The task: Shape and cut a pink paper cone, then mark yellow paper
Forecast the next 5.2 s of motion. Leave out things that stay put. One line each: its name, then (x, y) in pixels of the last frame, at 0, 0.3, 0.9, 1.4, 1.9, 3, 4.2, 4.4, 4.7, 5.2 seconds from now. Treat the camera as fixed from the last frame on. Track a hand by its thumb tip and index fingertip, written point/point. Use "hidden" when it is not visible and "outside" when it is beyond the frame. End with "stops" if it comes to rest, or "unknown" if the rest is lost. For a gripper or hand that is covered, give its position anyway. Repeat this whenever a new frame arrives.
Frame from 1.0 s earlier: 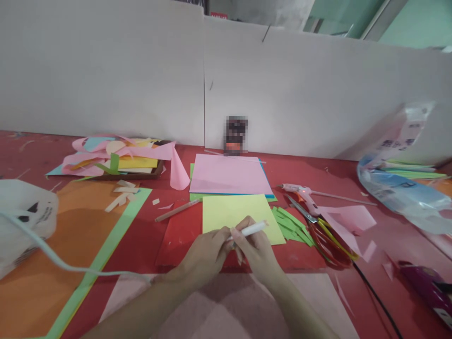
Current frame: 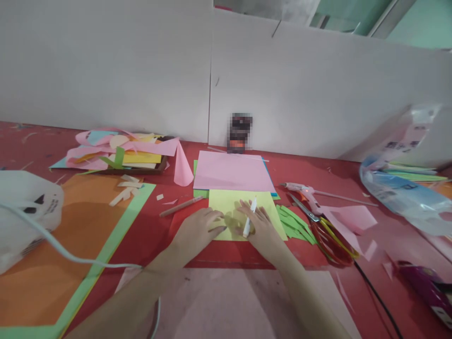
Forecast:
white marker pen: (250, 218) (258, 215) (298, 210) (293, 210) (294, 224) (244, 233) (245, 231) (246, 229) (251, 224) (250, 227)
left hand: (224, 226)/(223, 220) (231, 242)/(227, 231) (220, 233)/(222, 236) (230, 237)/(227, 239) (223, 230)/(225, 225) (213, 234)/(223, 228) (216, 234)/(219, 211) (216, 234)/(219, 213) (214, 227)/(219, 219) (218, 226)/(218, 222)
right hand: (242, 227)/(236, 209) (248, 218)/(245, 205) (292, 202)/(291, 199) (276, 210)/(281, 208) (283, 205)/(272, 214) (231, 223)/(241, 237) (233, 220)/(241, 236) (235, 217)/(242, 234) (244, 210)/(247, 226) (242, 215)/(244, 229)

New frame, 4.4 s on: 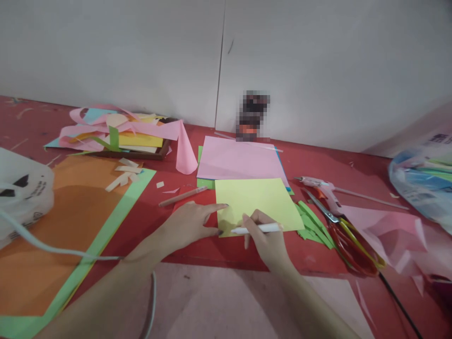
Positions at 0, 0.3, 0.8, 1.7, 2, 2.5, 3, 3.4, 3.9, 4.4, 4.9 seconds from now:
left hand: (220, 230)/(224, 206) (219, 223)/(225, 213) (223, 221)/(223, 216) (223, 223)/(223, 217) (223, 223)/(225, 221) (224, 224)/(229, 221) (225, 224)/(228, 221) (224, 224)/(228, 221) (225, 224)/(228, 220) (224, 231)/(231, 219) (224, 231)/(231, 219)
right hand: (244, 214)/(251, 233) (255, 207)/(257, 224) (253, 212)/(254, 228) (244, 220)/(252, 237) (243, 221)/(252, 237) (244, 219)/(252, 236) (243, 221)/(252, 238) (243, 221)/(251, 237) (243, 220)/(251, 237) (244, 219)/(252, 236) (247, 219)/(252, 235)

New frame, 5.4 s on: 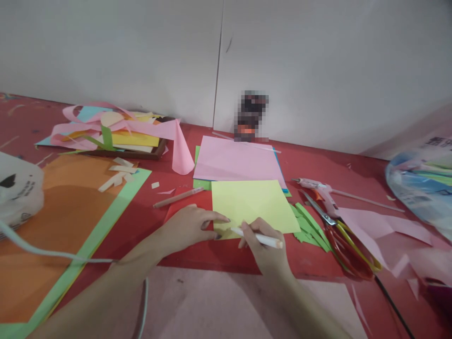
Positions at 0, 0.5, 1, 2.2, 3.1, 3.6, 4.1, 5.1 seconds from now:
white marker pen: (257, 237) (256, 238) (260, 236) (269, 231) (271, 231) (274, 232) (277, 233) (275, 226)
right hand: (243, 225)/(248, 242) (243, 224)/(248, 241) (249, 222)/(253, 240) (257, 216)/(261, 235) (261, 217)/(265, 235) (264, 217)/(268, 237) (267, 219)/(271, 240) (262, 214)/(268, 230)

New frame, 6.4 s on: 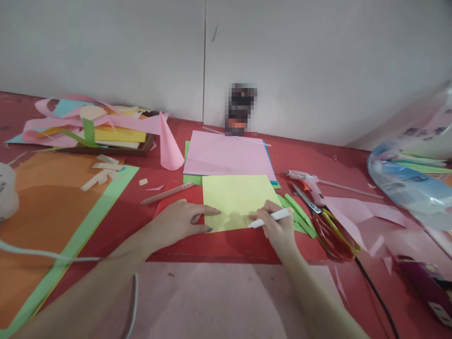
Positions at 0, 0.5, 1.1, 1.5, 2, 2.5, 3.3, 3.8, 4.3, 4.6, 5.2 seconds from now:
white marker pen: (270, 218) (270, 215) (273, 212) (252, 213) (244, 225) (242, 226) (246, 220) (251, 219) (253, 219) (258, 214) (260, 215)
right hand: (258, 208)/(267, 224) (258, 207)/(268, 221) (262, 202)/(270, 218) (246, 202)/(244, 213) (234, 217)/(241, 228) (232, 218)/(240, 230) (237, 212)/(243, 225) (243, 209)/(248, 223) (243, 209)/(249, 224) (252, 202)/(258, 217) (252, 203)/(259, 219)

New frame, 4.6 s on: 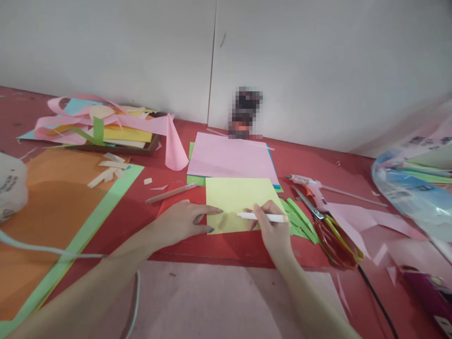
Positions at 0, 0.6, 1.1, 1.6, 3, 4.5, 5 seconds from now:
white marker pen: (261, 218) (263, 219) (258, 219) (260, 220) (263, 218) (272, 219) (276, 212)
right hand: (255, 205)/(260, 221) (255, 206)/(262, 223) (248, 208)/(254, 223) (251, 209)/(255, 224) (256, 207)/(261, 223) (265, 210)/(272, 226) (275, 201)/(268, 209)

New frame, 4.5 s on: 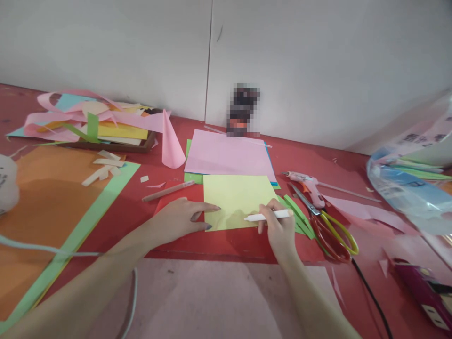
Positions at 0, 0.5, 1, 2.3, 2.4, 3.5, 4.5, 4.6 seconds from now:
white marker pen: (268, 216) (273, 209) (267, 205) (244, 223) (242, 223) (229, 226) stops
right hand: (262, 206)/(269, 222) (271, 197)/(265, 205) (262, 196)/(255, 200) (233, 211)/(233, 224) (232, 210)/(231, 224) (219, 215)/(227, 232) (220, 213)/(227, 230) (222, 212)/(227, 228)

